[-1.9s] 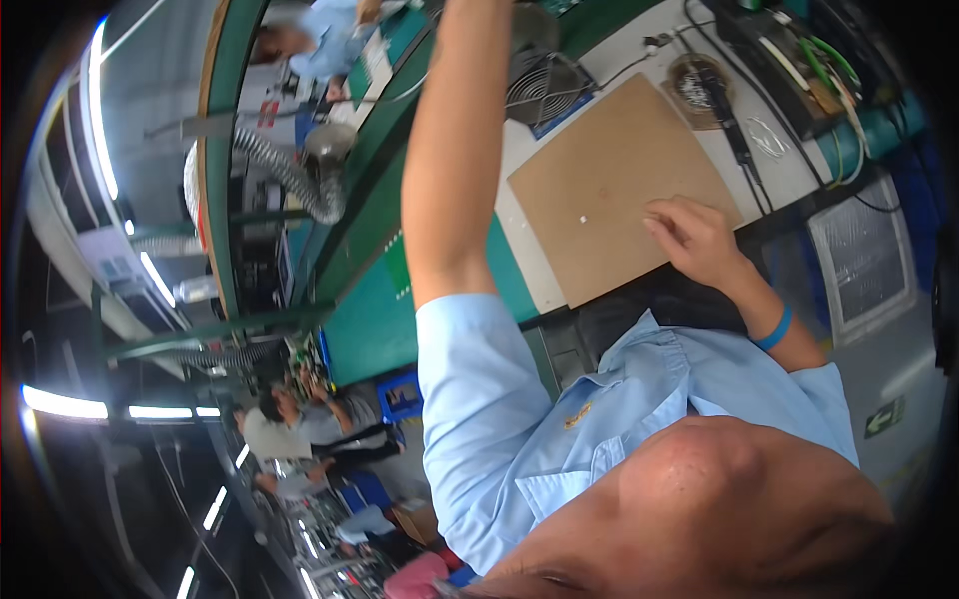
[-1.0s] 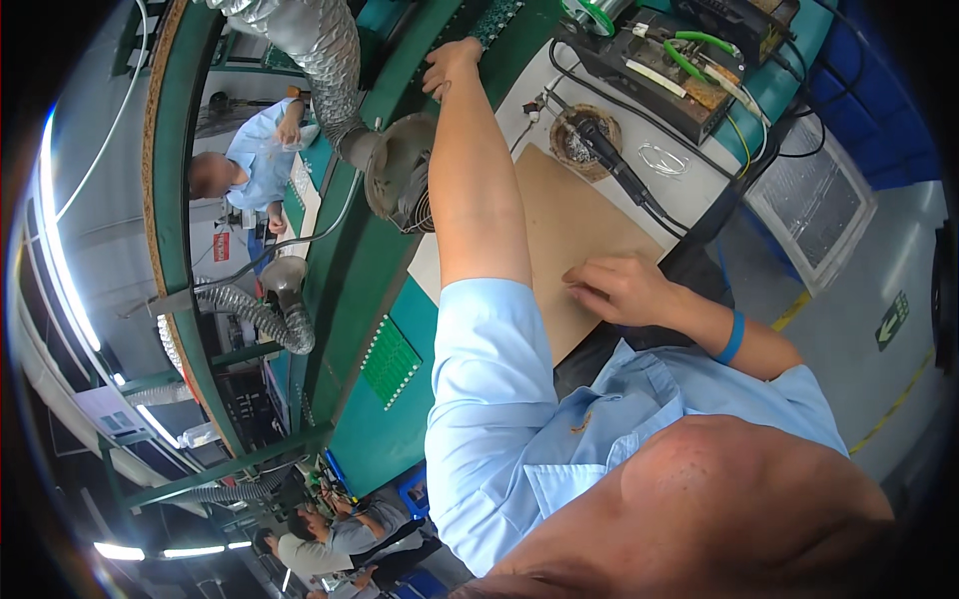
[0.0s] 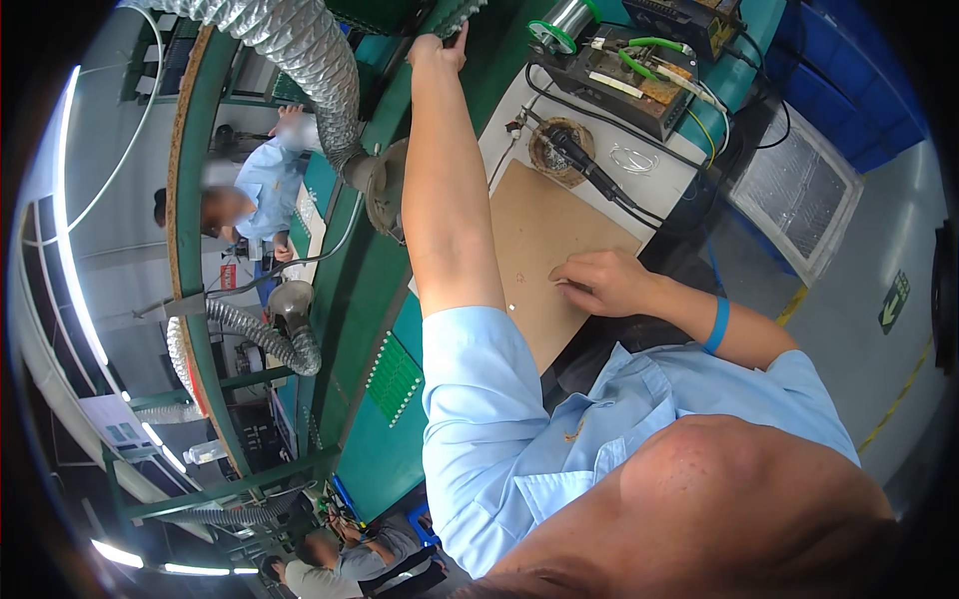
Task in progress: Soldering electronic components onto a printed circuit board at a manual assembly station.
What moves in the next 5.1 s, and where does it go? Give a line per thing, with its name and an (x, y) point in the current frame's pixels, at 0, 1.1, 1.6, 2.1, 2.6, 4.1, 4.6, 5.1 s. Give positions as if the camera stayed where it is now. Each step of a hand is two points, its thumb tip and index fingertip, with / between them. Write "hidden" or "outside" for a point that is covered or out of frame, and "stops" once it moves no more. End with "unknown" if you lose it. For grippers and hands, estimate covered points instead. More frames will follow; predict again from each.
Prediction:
green populated circuit board panel: (454, 15) (425, 367) (431, 405) (422, 400) (406, 428) (400, 432) (401, 433) (408, 415)
small white connector: (511, 307) (511, 307) (504, 351) (496, 394) (489, 435) (474, 454) stops
left hand: (420, 37)/(424, 31) (413, 416)/(406, 391) (438, 420)/(425, 404) (464, 396)/(456, 370) (470, 408)/(464, 367) (463, 416)/(461, 366) (461, 415)/(458, 368) (463, 413)/(451, 377)
right hand: (566, 286)/(560, 280) (539, 292)/(528, 279) (524, 281)/(524, 268) (517, 356)/(512, 354) (510, 421)/(502, 422) (494, 441)/(484, 443) stops

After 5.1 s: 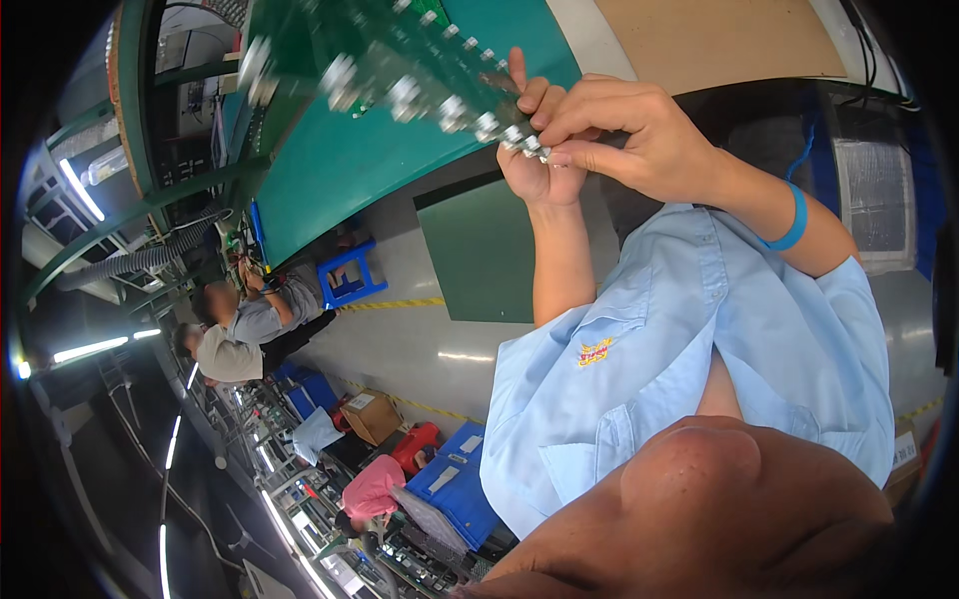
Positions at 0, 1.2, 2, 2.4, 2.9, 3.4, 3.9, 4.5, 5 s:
green populated circuit board panel: (420, 67) (633, 25) outside outside outside outside outside outside outside
small white connector: (548, 157) (656, 114) (680, 35) hidden hidden hidden (704, 65) (626, 56) (607, 61)
left hand: (502, 110)/(507, 54) (583, 83)/(532, 48) outside outside outside outside (587, 6)/outside (586, 49)/(596, 12) (578, 63)/(594, 17)
right hand: (565, 157)/(554, 151) (672, 118)/(687, 113) (696, 32)/(703, 23) (696, 30)/(697, 22) (694, 26)/(697, 25) (698, 50)/(710, 55) (702, 80)/(692, 62) (634, 73)/(618, 56) (620, 76)/(608, 65)

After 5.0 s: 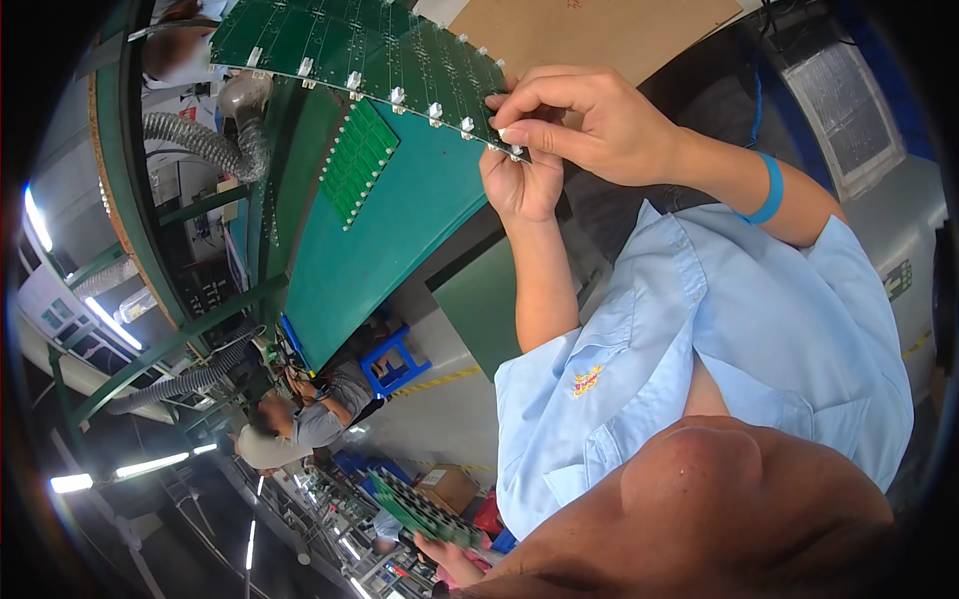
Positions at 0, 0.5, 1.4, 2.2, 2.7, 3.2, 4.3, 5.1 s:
green populated circuit board panel: (382, 52) (392, 54) (453, 64) (523, 57) (523, 76) (526, 78) (523, 43) (560, 50)
small white connector: (503, 133) (505, 134) (516, 145) (582, 154) (585, 150) (587, 145) hidden hidden
left hand: (495, 134)/(492, 85) (499, 135)/(494, 85) (507, 118)/(509, 85) (505, 153)/(507, 125) (513, 167)/(506, 136) (511, 166)/(506, 139) (494, 122)/(520, 90) (531, 110)/(523, 86)
right hand: (523, 139)/(509, 134) (524, 139)/(512, 135) (531, 144)/(524, 140) (592, 158)/(591, 150) (596, 158)/(589, 147) (599, 152)/(591, 142) (623, 73)/(621, 68) (610, 84)/(596, 76)

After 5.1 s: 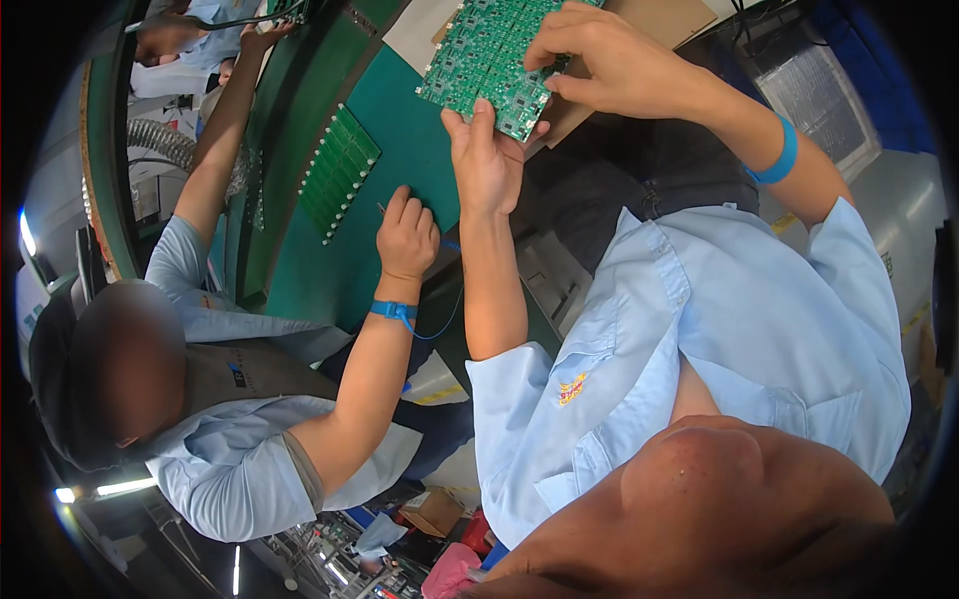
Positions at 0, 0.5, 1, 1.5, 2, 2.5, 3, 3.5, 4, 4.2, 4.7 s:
green populated circuit board panel: (506, 45) (530, 32) (520, 15) (510, 9) (516, 4) (531, 5) (537, 2) (521, 10) (516, 19) (520, 22) (498, 24)
left hand: (480, 102)/(473, 81) (494, 82)/(489, 73) (491, 63)/(487, 56) (484, 52)/(486, 46) (478, 54)/(488, 53) (473, 52)/(496, 51) (484, 56)/(496, 53) (495, 62)/(490, 47) (491, 61)/(487, 48) (488, 65)/(471, 58) (521, 71)/(510, 52)
right hand: (551, 70)/(538, 63) (563, 74)/(556, 66) (549, 57)/(543, 51) (538, 46)/(533, 42) (536, 49)/(531, 47) (533, 55)/(529, 54) (546, 48)/(536, 48) (549, 50)/(540, 45) (540, 48)/(545, 43) (546, 55)/(551, 49) (532, 58)/(537, 54)

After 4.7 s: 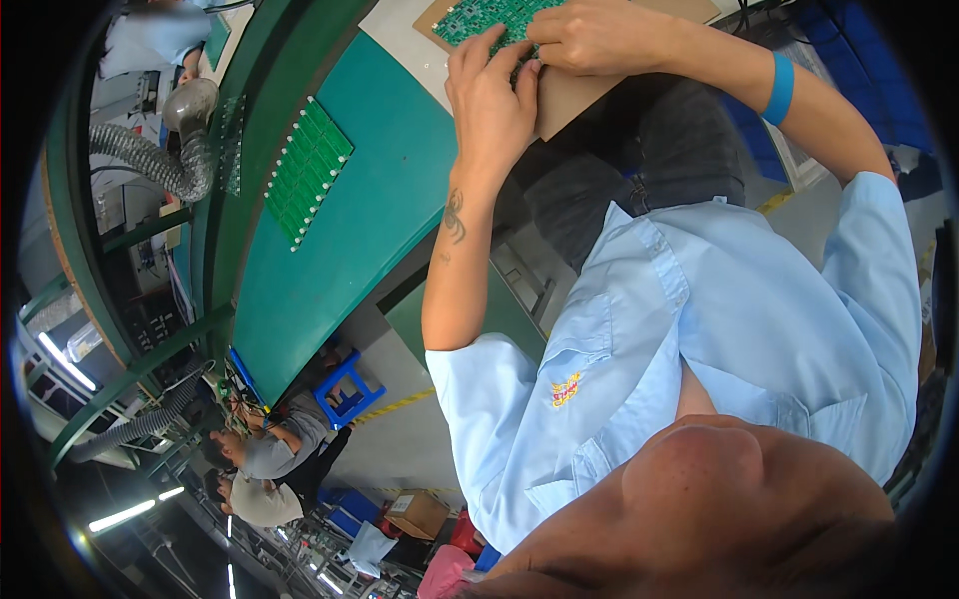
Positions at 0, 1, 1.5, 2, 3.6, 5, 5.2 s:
green populated circuit board panel: (512, 9) (547, 6) stops
black soldering iron with solder feeder: hidden hidden outside (771, 9) (672, 99) stops
left hand: (535, 69)/(524, 45) (540, 84)/(540, 62) (540, 84)/(540, 61) (550, 80)/(535, 50) (549, 80)/(549, 52) unknown
right hand: (549, 55)/(554, 51) outside outside (763, 17)/outside (660, 120)/(629, 76) stops

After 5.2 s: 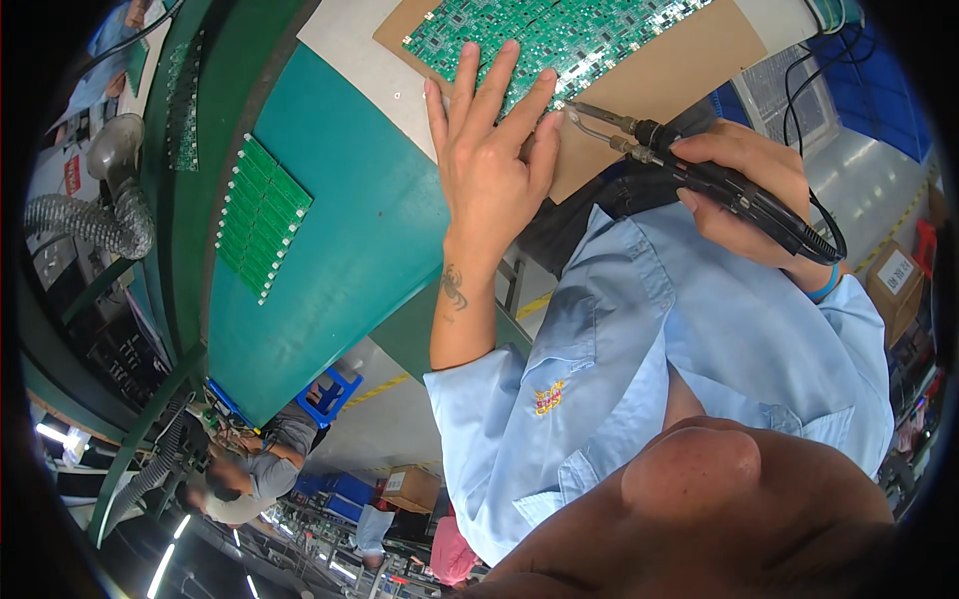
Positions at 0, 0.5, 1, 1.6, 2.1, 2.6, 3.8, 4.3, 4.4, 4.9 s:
green populated circuit board panel: (548, 25) (548, 25) (548, 25) (548, 25) (545, 25) (515, 50) (175, 216) (173, 237) (172, 238) (173, 227)
black soldering iron with solder feeder: (716, 181) (754, 162) (795, 20) hidden hidden hidden hidden hidden hidden hidden
left hand: (554, 118)/(557, 82) (551, 119)/(554, 83) (539, 122)/(539, 83) (535, 129)/(524, 83) (473, 119)/(433, 115) (413, 140)/(397, 142) (183, 286)/(187, 274) (188, 300)/(189, 289) (187, 303)/(189, 291) (188, 293)/(188, 276)
right hand: (695, 195)/(675, 151) (722, 181)/(713, 130) outside unknown

